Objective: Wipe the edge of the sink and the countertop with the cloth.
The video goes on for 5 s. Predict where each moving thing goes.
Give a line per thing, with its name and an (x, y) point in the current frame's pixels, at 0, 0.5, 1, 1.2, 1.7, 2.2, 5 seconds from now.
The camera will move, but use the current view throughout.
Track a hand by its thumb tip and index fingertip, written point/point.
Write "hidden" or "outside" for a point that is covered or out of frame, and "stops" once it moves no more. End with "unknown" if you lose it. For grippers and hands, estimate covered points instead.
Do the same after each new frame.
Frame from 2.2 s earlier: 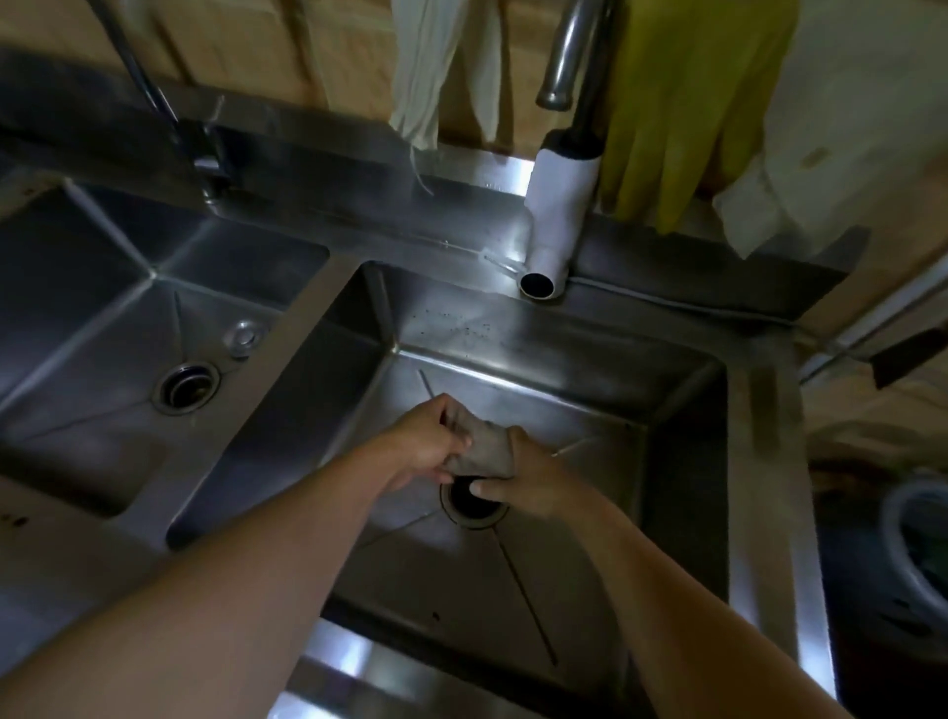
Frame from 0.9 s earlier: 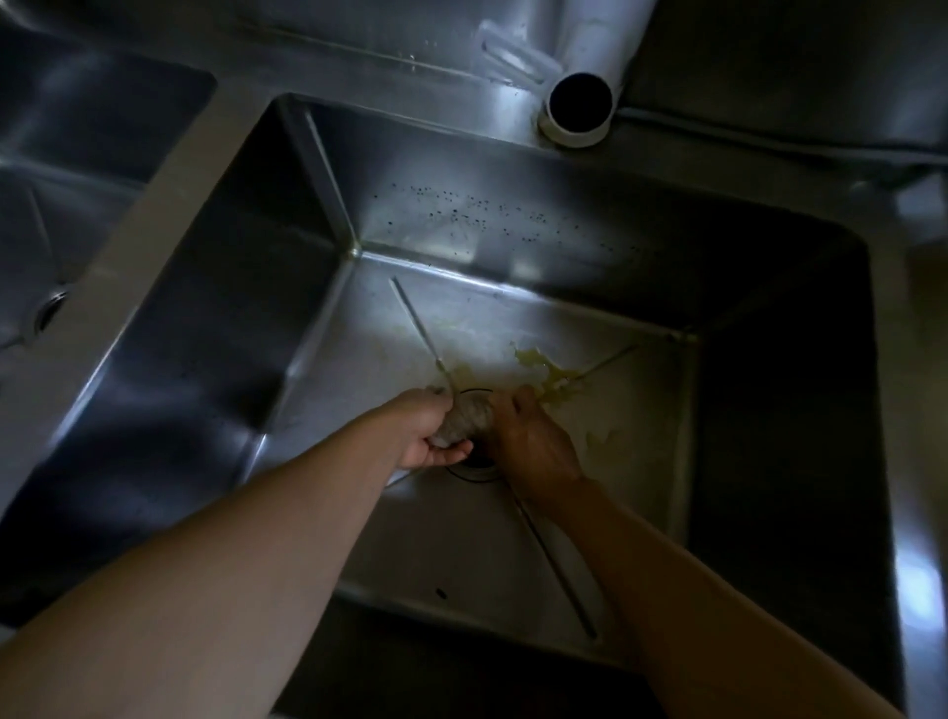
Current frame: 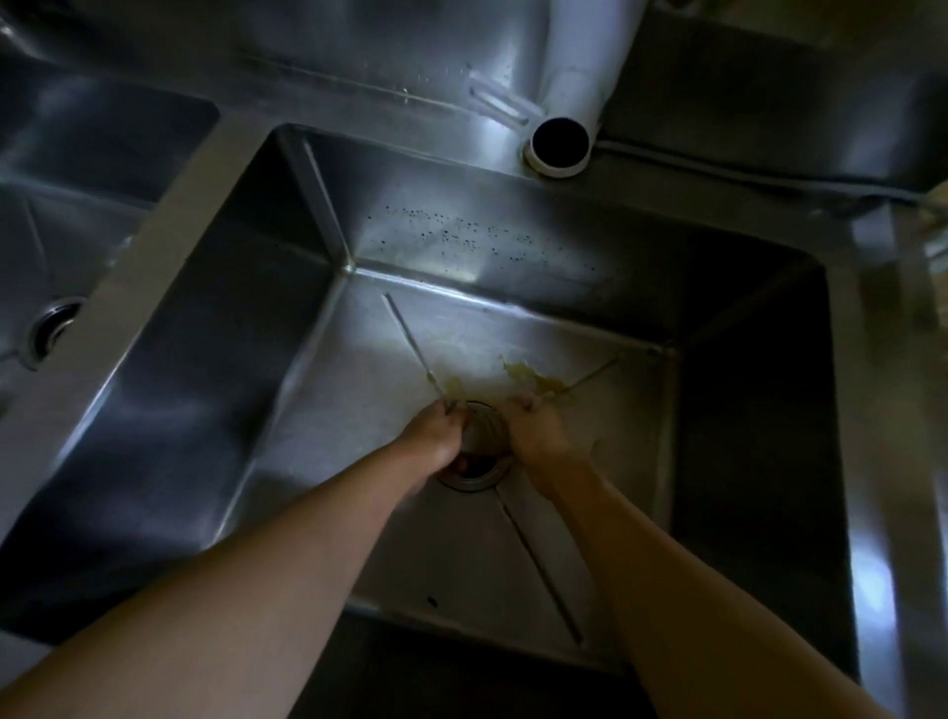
left hand: (460, 394)/(466, 409) (465, 432)/(462, 444) (464, 428)/(481, 422) (461, 426)/(482, 436) (469, 418)/(481, 428) (466, 422)/(466, 420) (168, 247)/(193, 203)
right hand: (502, 405)/(497, 413) (488, 397)/(495, 419) (490, 399)/(494, 421) (488, 400)/(492, 422) (488, 396)/(492, 418) (509, 414)/(519, 413) unknown

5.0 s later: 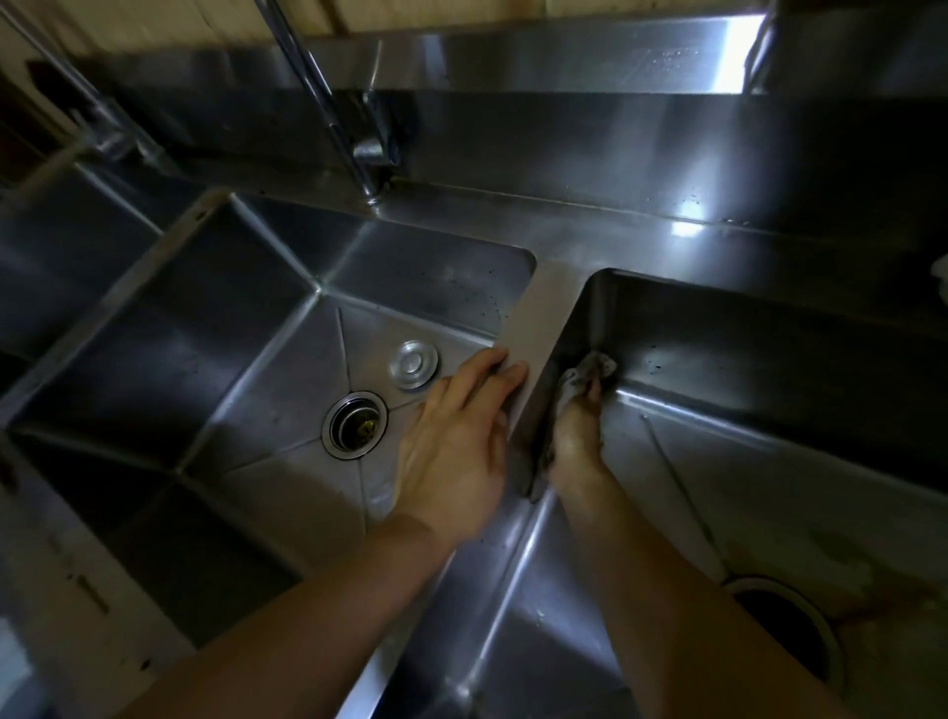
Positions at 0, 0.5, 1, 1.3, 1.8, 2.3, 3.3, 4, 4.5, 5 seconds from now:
gray cloth: hidden hidden hidden (495, 478) (499, 498) (502, 517) (492, 565) (462, 638) (414, 699) (466, 670)
left hand: (500, 409)/(519, 359) (453, 446)/(467, 391) (454, 460)/(460, 394) (459, 457)/(465, 397) (421, 523)/(429, 452) (429, 517)/(431, 449) (381, 613)/(388, 533) (341, 666)/(349, 572) stops

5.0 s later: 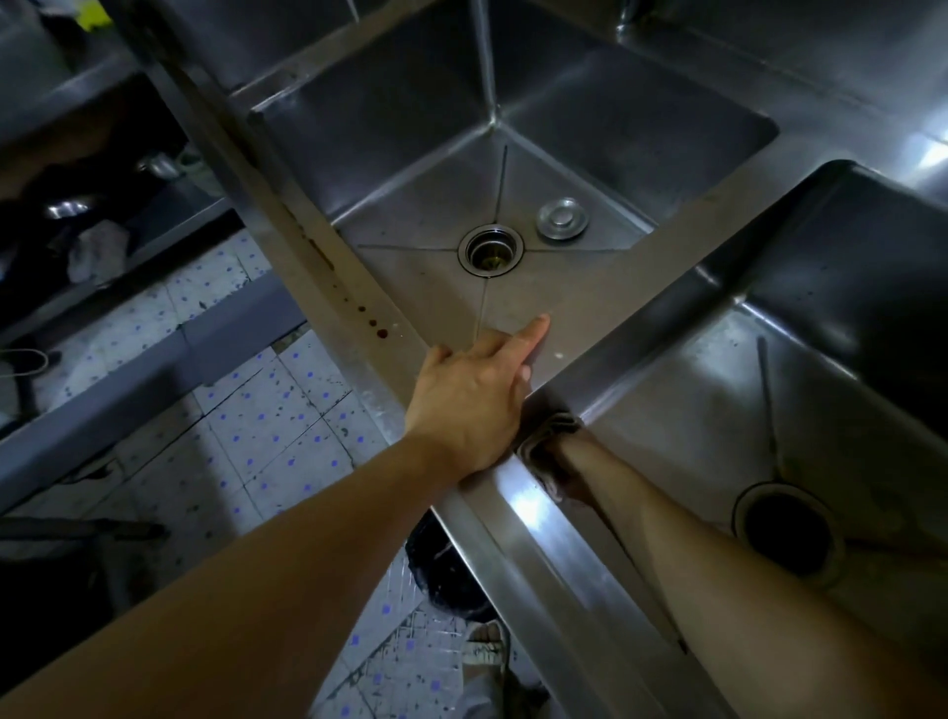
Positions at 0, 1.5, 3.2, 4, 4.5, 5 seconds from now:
gray cloth: (542, 445) (708, 332) (538, 475) (572, 515) (646, 600) (635, 617)
left hand: (517, 358)/(537, 300) (657, 277)/(665, 229) (503, 409)/(514, 340) (501, 405)/(518, 347) (524, 451)/(526, 371) (600, 546)/(598, 496)
right hand: (540, 443)/(540, 427) (682, 350)/(702, 319) (541, 487)/(532, 481) (580, 524)/(562, 521) (658, 611)/(629, 612) (627, 598)/(618, 619)

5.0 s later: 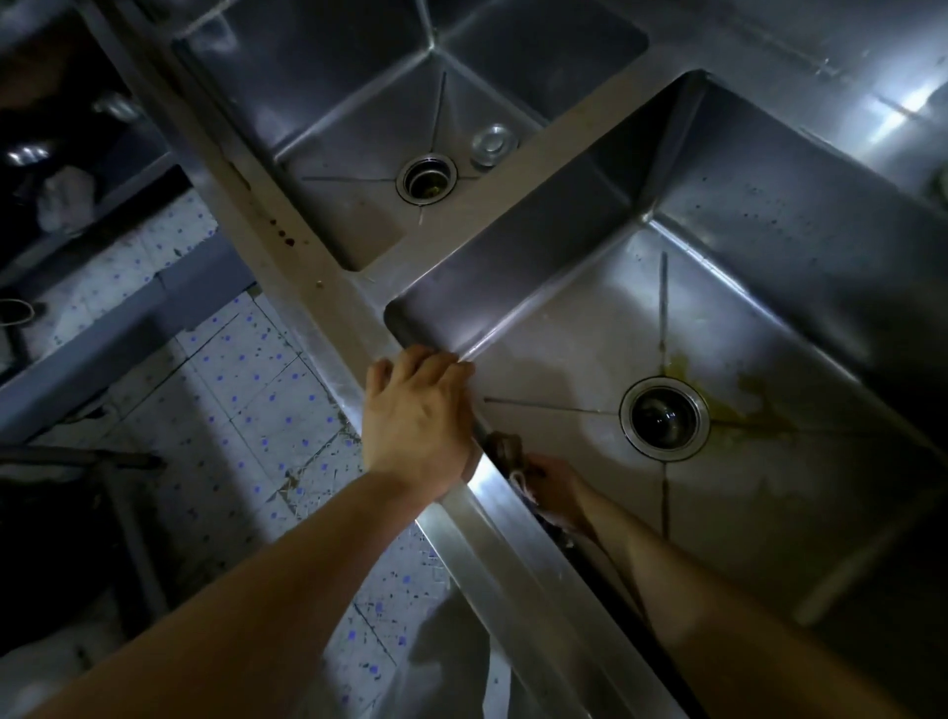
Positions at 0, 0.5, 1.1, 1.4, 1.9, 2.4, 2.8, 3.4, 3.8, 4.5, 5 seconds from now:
gray cloth: (518, 477) (573, 541) (580, 548) (644, 628) (614, 587) (709, 711) (668, 665) (705, 694) outside (774, 689) outside
left hand: (460, 403)/(467, 369) (469, 406)/(465, 413) (506, 426)/(490, 444) (520, 451)/(504, 464) (564, 477)/(533, 492) (579, 483)/(568, 492) (650, 532)/(654, 540) (692, 585)/(706, 599) (849, 699)/(825, 654) (746, 680)/(765, 669) outside/(719, 714)
right hand: (514, 464)/(505, 479) (583, 549)/(550, 530) (579, 551)/(554, 542) (659, 651)/(614, 609) (610, 591)/(595, 573) (716, 711)/(666, 687) (677, 668)/(645, 620) outside/(725, 716) outside/(870, 708) outside outside

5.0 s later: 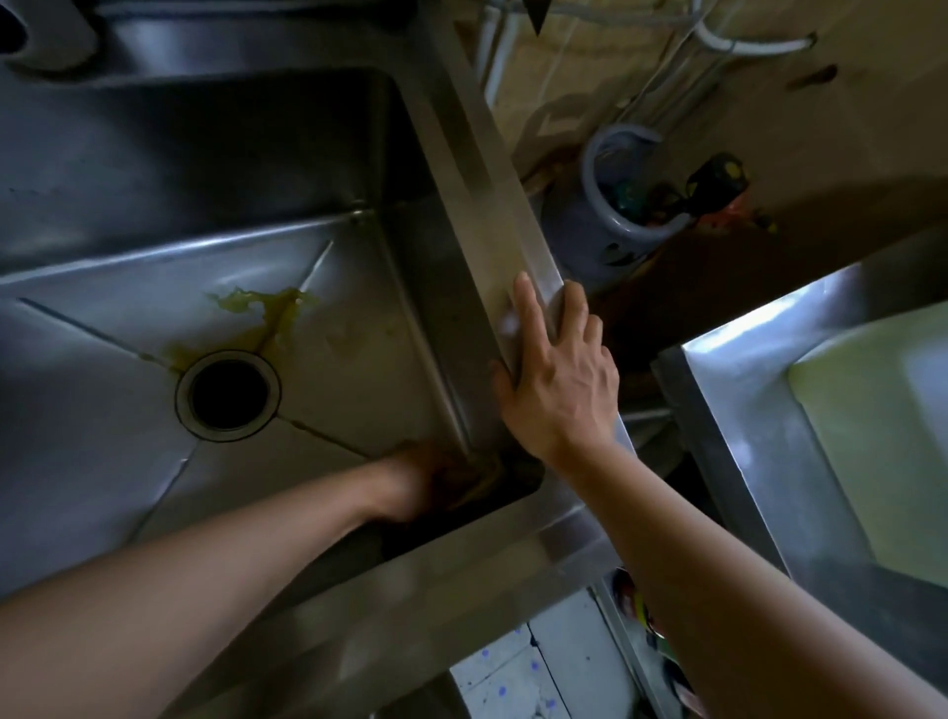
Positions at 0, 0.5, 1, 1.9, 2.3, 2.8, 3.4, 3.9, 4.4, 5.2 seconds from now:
gray cloth: (462, 480) (460, 472) (494, 467) (493, 417) (461, 413) (473, 360) (440, 365) (464, 300) (436, 332) (428, 289)
left hand: (457, 479)/(459, 477) (438, 469)/(448, 466) (489, 471)/(495, 473) (488, 398)/(510, 399) (468, 393)/(462, 389) (467, 347)/(483, 353) (441, 340)/(445, 350) (457, 290)/(465, 284) (429, 315)/(433, 315) (424, 261)/(445, 272)
right hand: (487, 359)/(528, 270) (490, 360)/(528, 273) (521, 339)/(527, 273) (520, 344)/(527, 273) (525, 336)/(528, 272) (522, 336)/(525, 271) (526, 333)/(526, 274) (521, 338)/(528, 272) (524, 333)/(522, 274) (479, 189)/(491, 118)

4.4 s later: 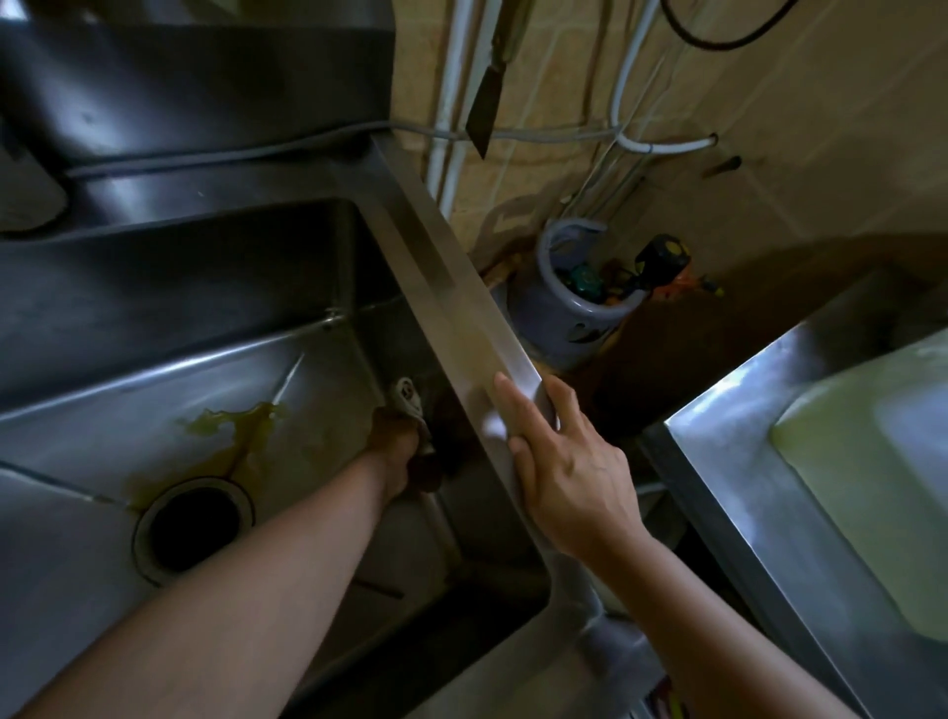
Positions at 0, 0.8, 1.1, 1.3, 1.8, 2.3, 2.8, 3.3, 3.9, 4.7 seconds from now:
gray cloth: (418, 433) (406, 391) (392, 397) (400, 368) (387, 347) (376, 309) (356, 291) (348, 302) (344, 268) (290, 333)
left hand: (409, 417)/(413, 415) (400, 364)/(421, 371) (388, 371)/(403, 377) (393, 347)/(412, 346) (366, 307)/(397, 331) (370, 297)/(385, 292) (353, 278)/(367, 287) (363, 290)/(369, 300) (353, 262)/(354, 266) (287, 320)/(297, 310)
right hand: (508, 434)/(498, 373) (447, 296)/(450, 235) (444, 294)/(451, 232) (444, 292)/(449, 232) (440, 295)/(451, 230) (436, 294)/(447, 225) (409, 242)/(417, 190) (403, 239)/(416, 183) (406, 243)/(420, 186) (386, 265)/(370, 207)

